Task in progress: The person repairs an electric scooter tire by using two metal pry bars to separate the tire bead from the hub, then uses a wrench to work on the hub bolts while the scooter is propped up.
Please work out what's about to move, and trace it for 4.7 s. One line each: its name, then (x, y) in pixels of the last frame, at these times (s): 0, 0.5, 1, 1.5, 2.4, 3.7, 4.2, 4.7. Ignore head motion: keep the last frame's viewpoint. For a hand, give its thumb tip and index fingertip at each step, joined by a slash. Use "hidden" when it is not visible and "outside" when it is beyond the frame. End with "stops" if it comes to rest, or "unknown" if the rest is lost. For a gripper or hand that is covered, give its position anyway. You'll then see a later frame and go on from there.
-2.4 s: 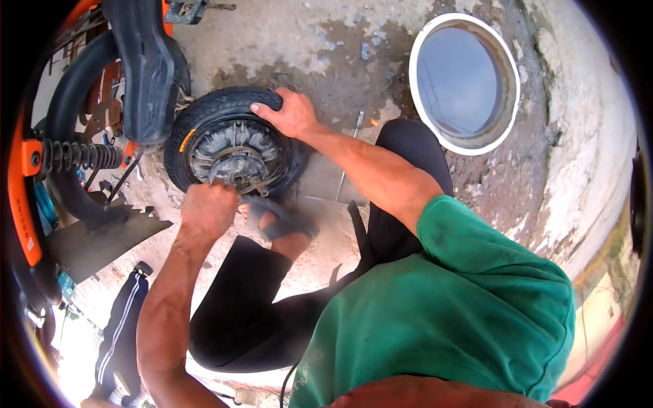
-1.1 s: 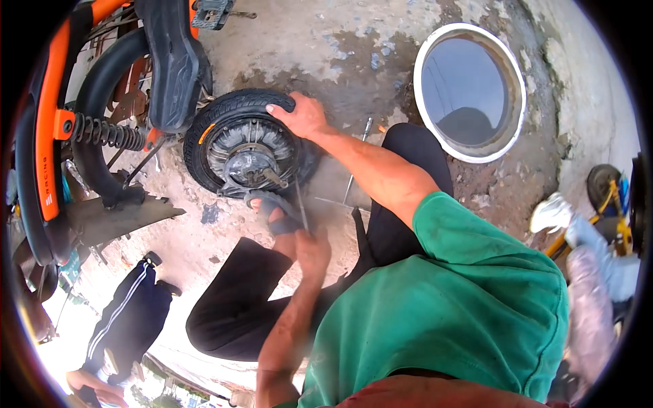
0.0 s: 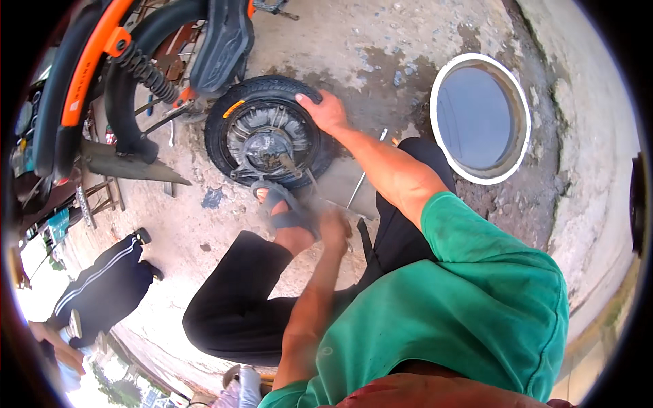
scooter wheel with black tire and hub motor: (268, 135) (268, 135) (268, 135) (271, 133) (273, 132) (241, 151) (233, 165) (230, 161)
metal pry bar with red band: (321, 199) (336, 210) (354, 224) (305, 239) (292, 229) (280, 211) stops
left hand: (334, 207)/(340, 215) (333, 207)/(334, 210) (353, 245)/(357, 256) (309, 262)/(303, 249) (279, 244)/(278, 226) (190, 138)/(208, 125) (175, 150)/(187, 134) (188, 170)/(176, 148)
right hand: (296, 97)/(313, 97) (300, 95)/(319, 92) (304, 93)/(324, 90) (299, 95)/(315, 92) (309, 91)/(313, 93) (256, 130)/(291, 104) (240, 158)/(253, 124) (286, 156)/(279, 117)

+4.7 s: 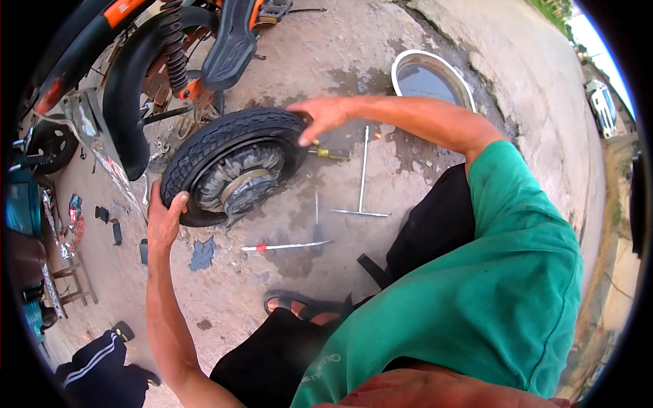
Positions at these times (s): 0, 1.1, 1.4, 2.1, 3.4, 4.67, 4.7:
left hand: (181, 193)/(162, 177) (180, 208)/(164, 183) (188, 188)/(170, 166) (194, 179)/(175, 164) (205, 202)/(181, 176) (205, 195)/(181, 172) (204, 193)/(181, 172)
right hand: (299, 146)/(278, 121) (289, 150)/(267, 130) (290, 158)/(265, 135) (240, 160)/(238, 130) (271, 136)/(264, 113) (248, 142)/(242, 106) (248, 143)/(243, 105)

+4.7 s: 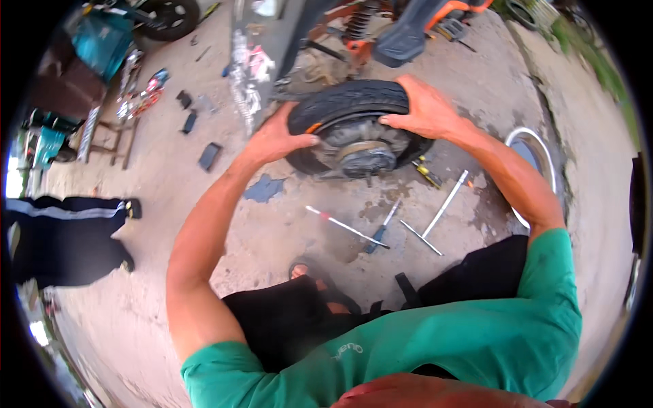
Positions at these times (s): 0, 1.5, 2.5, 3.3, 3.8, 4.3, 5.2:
scooter wheel with black tire and hub motor: (357, 130) (360, 135) (352, 141) (348, 147) (343, 141) (345, 140) (339, 139)
left hand: (314, 137)/(299, 107) (293, 161)/(287, 163) (260, 112)/(260, 110) (283, 78)/(280, 72) (283, 80)/(280, 78) stops
right hand: (384, 120)/(394, 87) (376, 129)/(383, 99) (382, 138)/(396, 112) (371, 158)/(384, 124) (361, 158)/(378, 124) (362, 154)/(379, 123) (356, 154)/(372, 120)

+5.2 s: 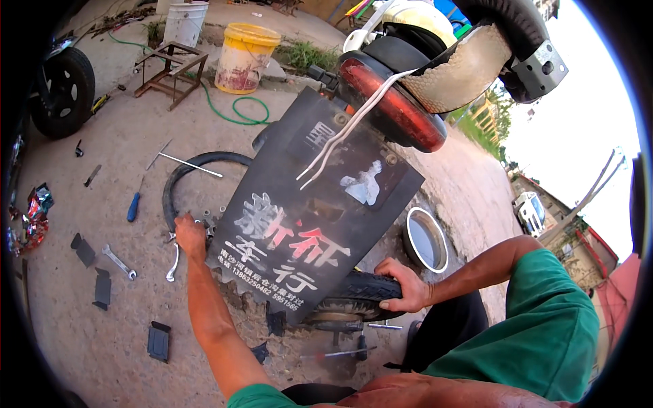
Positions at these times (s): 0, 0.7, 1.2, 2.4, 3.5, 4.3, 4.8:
small metal axle washer fitting: hidden (184, 224) (200, 306) (316, 347) (321, 344) stops
left hand: (193, 223)/(190, 221) (182, 224)/(179, 225) (192, 301)/(186, 300) (311, 352)/(308, 348) (318, 349)/(315, 346) (317, 347)/(322, 345) (318, 347)/(324, 345)
right hand: (382, 306)/(376, 276) (378, 307)/(373, 277) (370, 303)/(365, 274) (369, 298)/(357, 269) (366, 295)/(352, 265) stops

